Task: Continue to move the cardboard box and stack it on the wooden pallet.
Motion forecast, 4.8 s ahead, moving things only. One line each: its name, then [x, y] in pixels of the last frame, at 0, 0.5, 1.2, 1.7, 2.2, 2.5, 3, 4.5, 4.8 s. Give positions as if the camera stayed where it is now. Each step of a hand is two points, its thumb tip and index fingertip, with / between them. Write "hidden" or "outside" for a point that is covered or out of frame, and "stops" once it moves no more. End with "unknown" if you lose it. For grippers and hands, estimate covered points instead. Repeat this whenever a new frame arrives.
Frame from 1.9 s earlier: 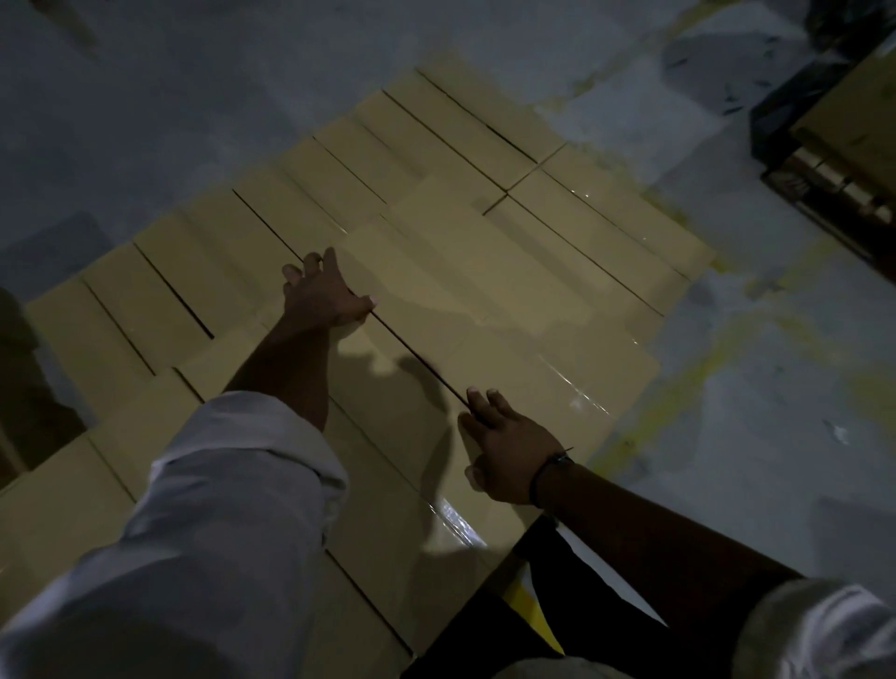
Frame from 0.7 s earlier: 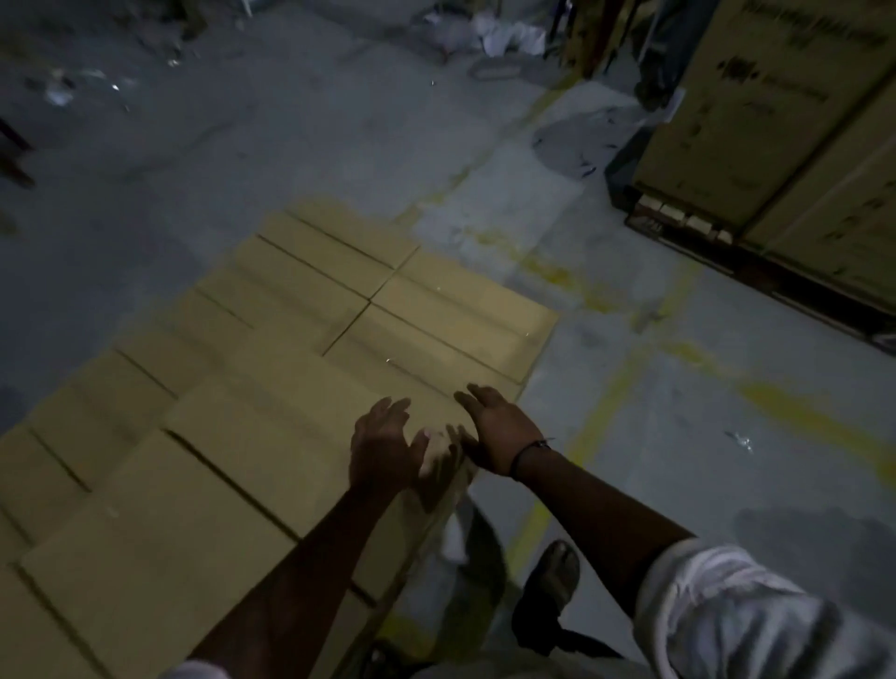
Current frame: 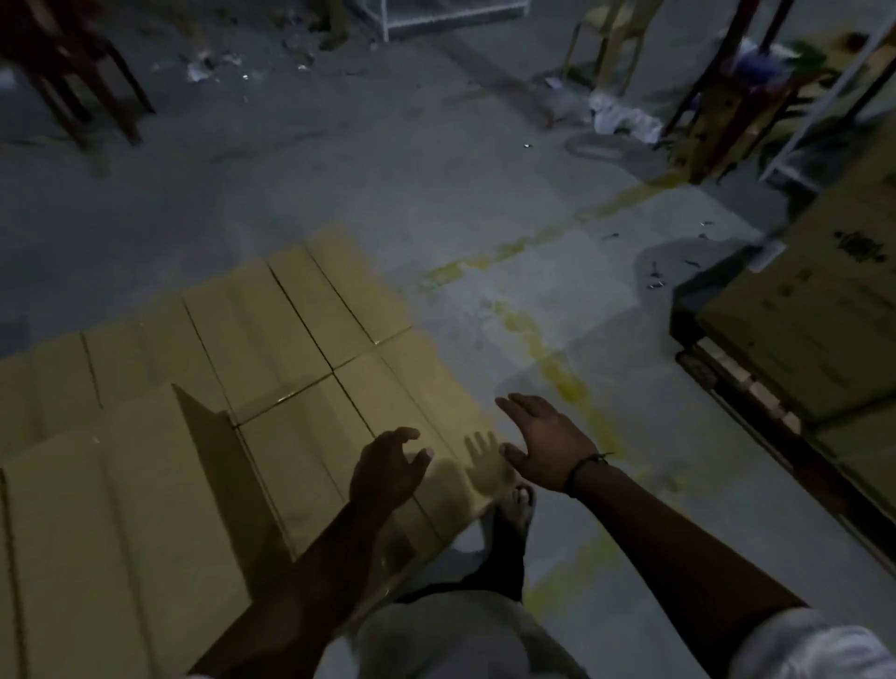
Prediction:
left hand: [433, 450]/[419, 433] [449, 311]/[433, 312] [469, 200]/[459, 211] [372, 138]/[362, 151] [258, 80]/[249, 96] [210, 80]/[206, 95] [59, 108]/[55, 120] outside outside
right hand: [502, 441]/[500, 389] [482, 277]/[467, 249] [472, 164]/[447, 153] [385, 110]/[360, 102] [266, 77]/[243, 73] [197, 69]/[170, 70] [32, 97]/[5, 102] outside outside

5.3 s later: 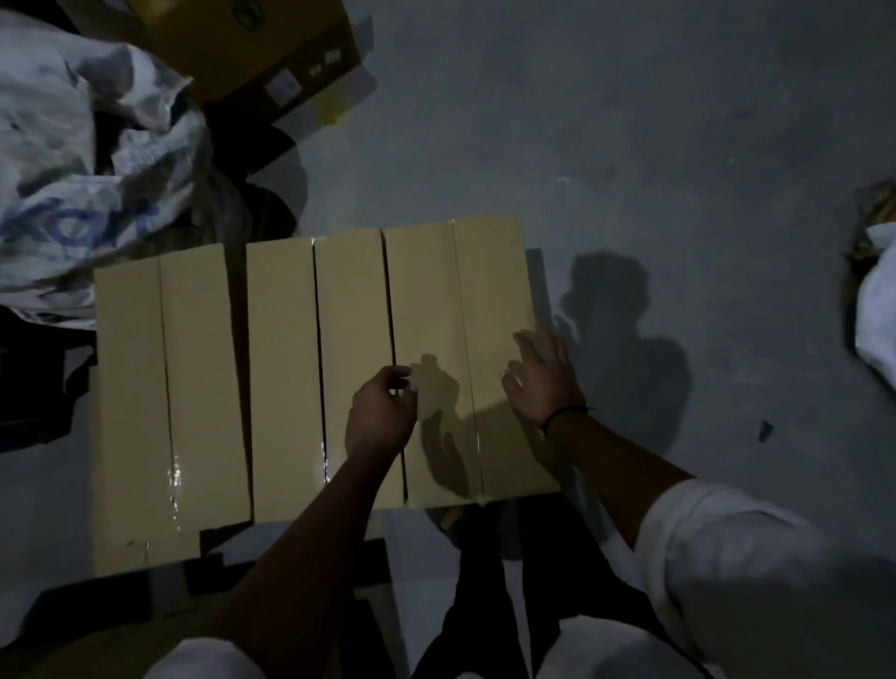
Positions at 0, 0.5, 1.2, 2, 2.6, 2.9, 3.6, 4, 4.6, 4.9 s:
taped brown cardboard box: [466, 361] [484, 360] [500, 333] [349, 479] outside outside outside outside outside outside
left hand: [412, 382]/[409, 370] [450, 366]/[426, 331] [487, 346]/[444, 294] outside/[97, 658] outside outside outside outside outside outside
right hand: [505, 372]/[517, 337] [528, 371]/[535, 344] [516, 340]/[539, 301] [303, 648]/[334, 505] outside outside outside outside outside outside

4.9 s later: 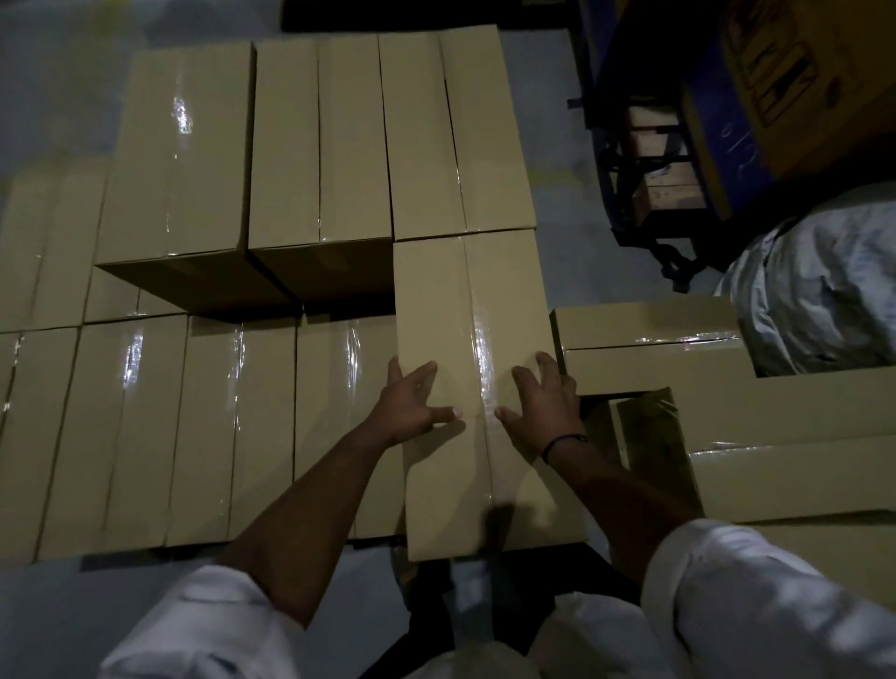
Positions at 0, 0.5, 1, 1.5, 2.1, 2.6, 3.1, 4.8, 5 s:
taped brown cardboard box: [483, 385] [475, 370] [475, 346] [465, 346] [467, 345] [465, 345] [435, 350] [432, 350] [441, 339]
left hand: [462, 413]/[432, 363] [454, 507]/[432, 419] [426, 580]/[425, 485] [418, 575]/[419, 488] [414, 576]/[413, 491] [438, 582]/[423, 492] [539, 560]/[537, 459] [534, 491]/[509, 433] [483, 540]/[454, 477]
right hand: [500, 410]/[514, 371] [502, 487]/[522, 427] [531, 565]/[547, 503] [546, 557]/[543, 504] [546, 558]/[545, 509] [537, 536]/[566, 493] [562, 467]/[557, 466] [563, 438]/[557, 430] [527, 486]/[553, 452]

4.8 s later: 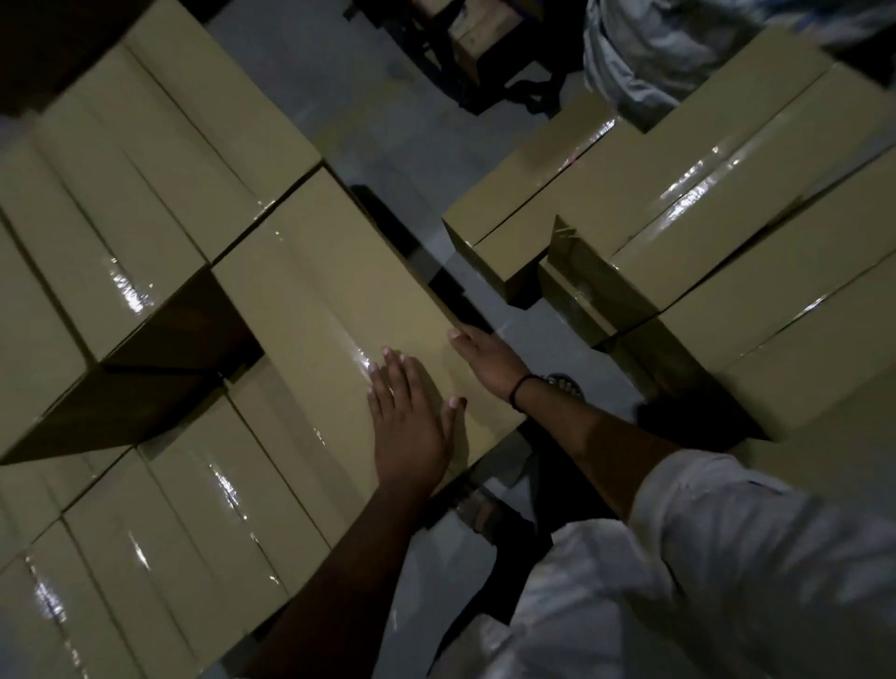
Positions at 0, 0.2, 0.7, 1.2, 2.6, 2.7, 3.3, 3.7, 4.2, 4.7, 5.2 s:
taped brown cardboard box: [361, 329] [352, 327] [361, 330] [357, 328] hidden hidden [381, 326] stops
taped brown cardboard box with dark seam: [798, 311] [798, 311] [798, 311] [798, 311] [835, 293] [833, 294] outside outside [403, 662] outside [125, 623]
left hand: [451, 395]/[403, 360] [435, 466]/[385, 430] [426, 516]/[375, 464] [465, 506]/[422, 450] [816, 279]/[819, 232] [823, 283]/[823, 235] outside outside unknown
right hand: [449, 331]/[456, 326] [441, 395]/[452, 349] [486, 462]/[472, 412] [504, 460]/[499, 415] [869, 327]/outside [862, 324]/outside outside outside outside outside [50, 667]/[57, 585]

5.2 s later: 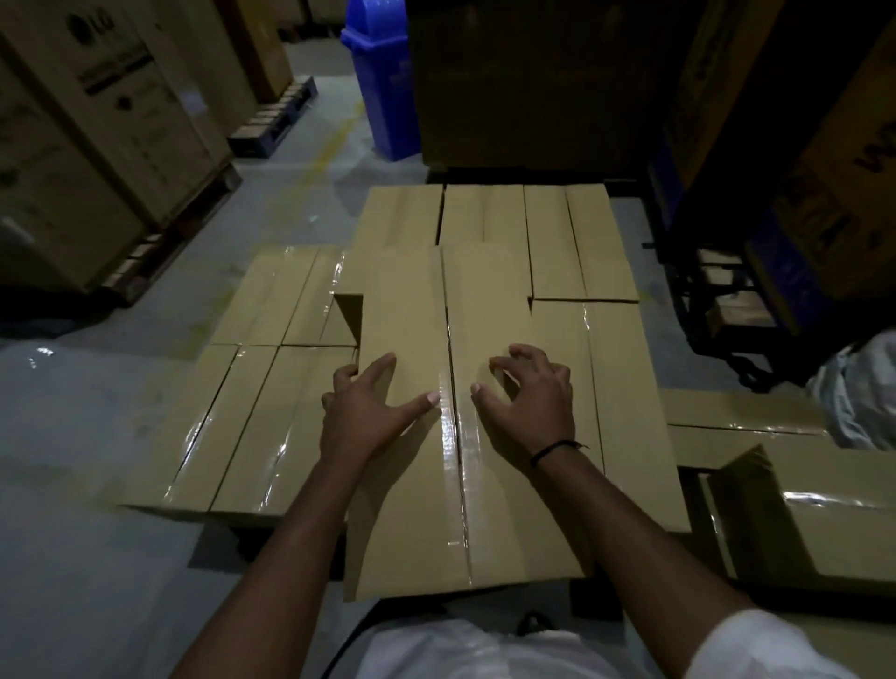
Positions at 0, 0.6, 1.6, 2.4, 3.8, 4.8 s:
taped brown cardboard box with dark seam: [455, 406] [455, 387] [469, 402] [469, 393] stops
left hand: [435, 394]/[390, 353] [434, 369]/[412, 342] [451, 425]/[433, 380] [433, 519]/[442, 431] [500, 528]/[520, 463] [493, 514]/[520, 459]
right hand: [477, 385]/[493, 359] [480, 363]/[490, 353] [491, 420]/[502, 398] [481, 517]/[501, 439] [536, 510]/[526, 444] [533, 521]/[525, 452]

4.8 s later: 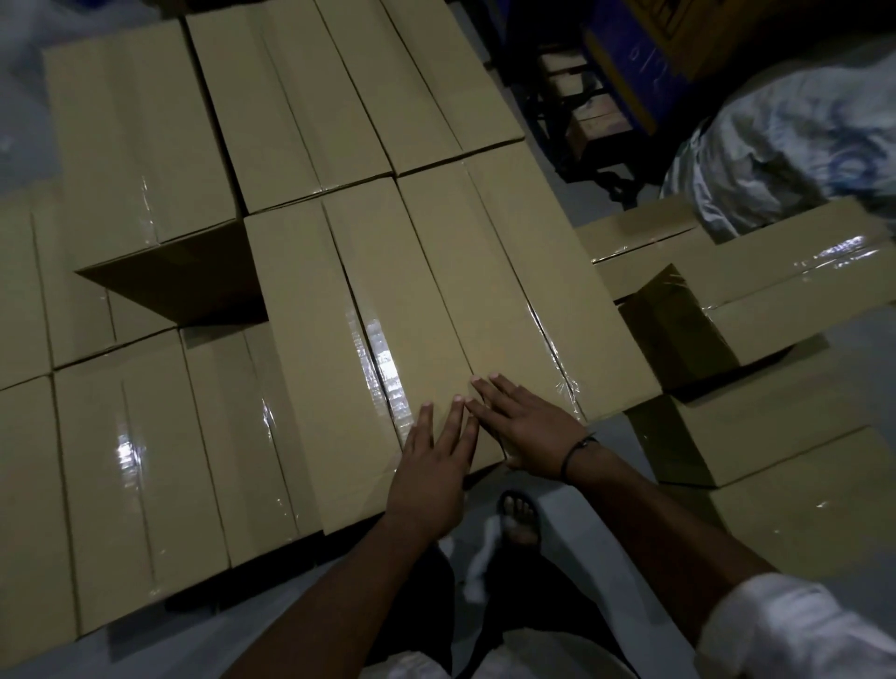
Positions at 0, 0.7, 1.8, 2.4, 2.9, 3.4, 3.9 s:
taped brown cardboard box with dark seam: [367, 343] [373, 317] [373, 317] [373, 317] hidden hidden hidden
taped brown cardboard box with dented end: [777, 283] [777, 283] [777, 283] [780, 279] [754, 290] [740, 304] [857, 298]
left hand: [463, 484]/[470, 407] [539, 447]/[535, 379] [660, 394]/[637, 335] [792, 316]/[756, 274] [796, 255]/[784, 224] [813, 267]/[817, 222] outside
right hand: [507, 463]/[469, 391] [545, 402]/[561, 352] [592, 379]/[581, 394] [783, 333]/[779, 339] [821, 296]/[843, 300] [815, 284]/[842, 289] outside

